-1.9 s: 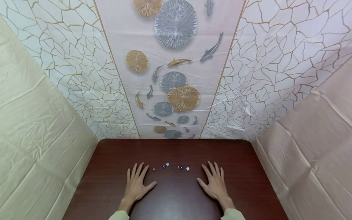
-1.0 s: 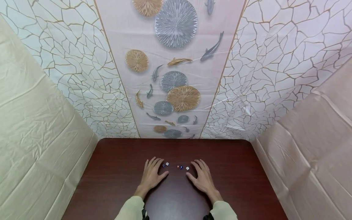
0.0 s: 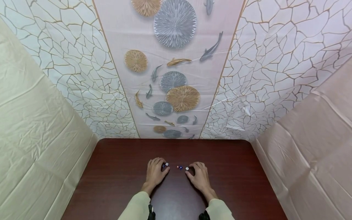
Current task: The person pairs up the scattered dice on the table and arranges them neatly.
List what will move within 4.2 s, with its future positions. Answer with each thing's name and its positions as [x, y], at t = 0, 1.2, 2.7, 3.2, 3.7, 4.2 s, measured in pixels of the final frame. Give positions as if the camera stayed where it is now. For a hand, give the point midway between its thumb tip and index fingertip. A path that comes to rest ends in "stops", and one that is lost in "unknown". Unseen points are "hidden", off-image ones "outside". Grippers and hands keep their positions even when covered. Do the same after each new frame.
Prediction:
white die: [187, 169] [188, 168] [179, 181] stops
right hand: [191, 168] [191, 169] [183, 180] stops

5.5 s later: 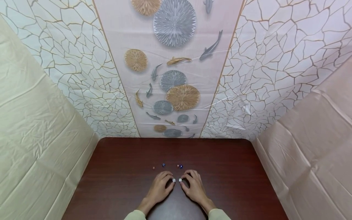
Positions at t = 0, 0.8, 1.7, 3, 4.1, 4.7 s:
right hand: [184, 179] [184, 180] [184, 180] [187, 168] stops

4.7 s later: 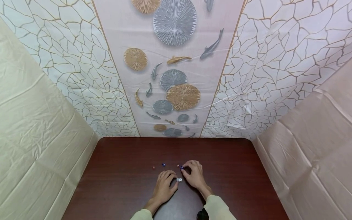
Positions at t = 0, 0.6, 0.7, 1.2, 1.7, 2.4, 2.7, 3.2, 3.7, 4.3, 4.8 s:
left hand: [181, 179] [181, 179] [181, 179] [181, 179] [181, 179] [177, 172] [173, 167] [167, 164] stops

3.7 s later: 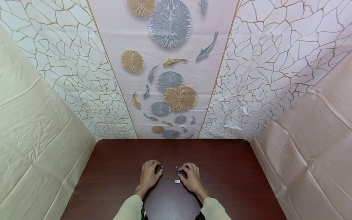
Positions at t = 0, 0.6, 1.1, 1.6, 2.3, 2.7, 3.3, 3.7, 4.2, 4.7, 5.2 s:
blue die: [162, 166] [161, 166] [162, 166] [162, 167] [172, 172] [174, 173] stops
left hand: [165, 166] [165, 166] [166, 166] [166, 166] [176, 172] stops

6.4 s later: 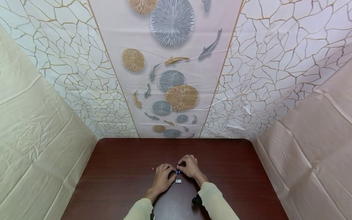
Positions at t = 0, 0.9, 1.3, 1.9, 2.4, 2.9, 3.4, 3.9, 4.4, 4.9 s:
small red die: [153, 169] [153, 169] [153, 169] [153, 169] [153, 169] [153, 169] [153, 169] [153, 169] [153, 169] [161, 167]
left hand: [180, 172] [180, 172] [180, 172] [178, 168] [165, 164] [157, 168] [157, 168] [157, 168] [159, 169] [165, 167]

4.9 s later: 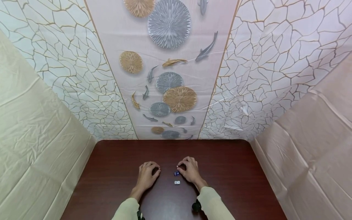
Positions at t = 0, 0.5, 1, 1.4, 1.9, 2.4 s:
small red die: [159, 169] [168, 166] [173, 166] [174, 166] stops
left hand: [164, 168] [172, 166] [176, 165] [178, 166] stops

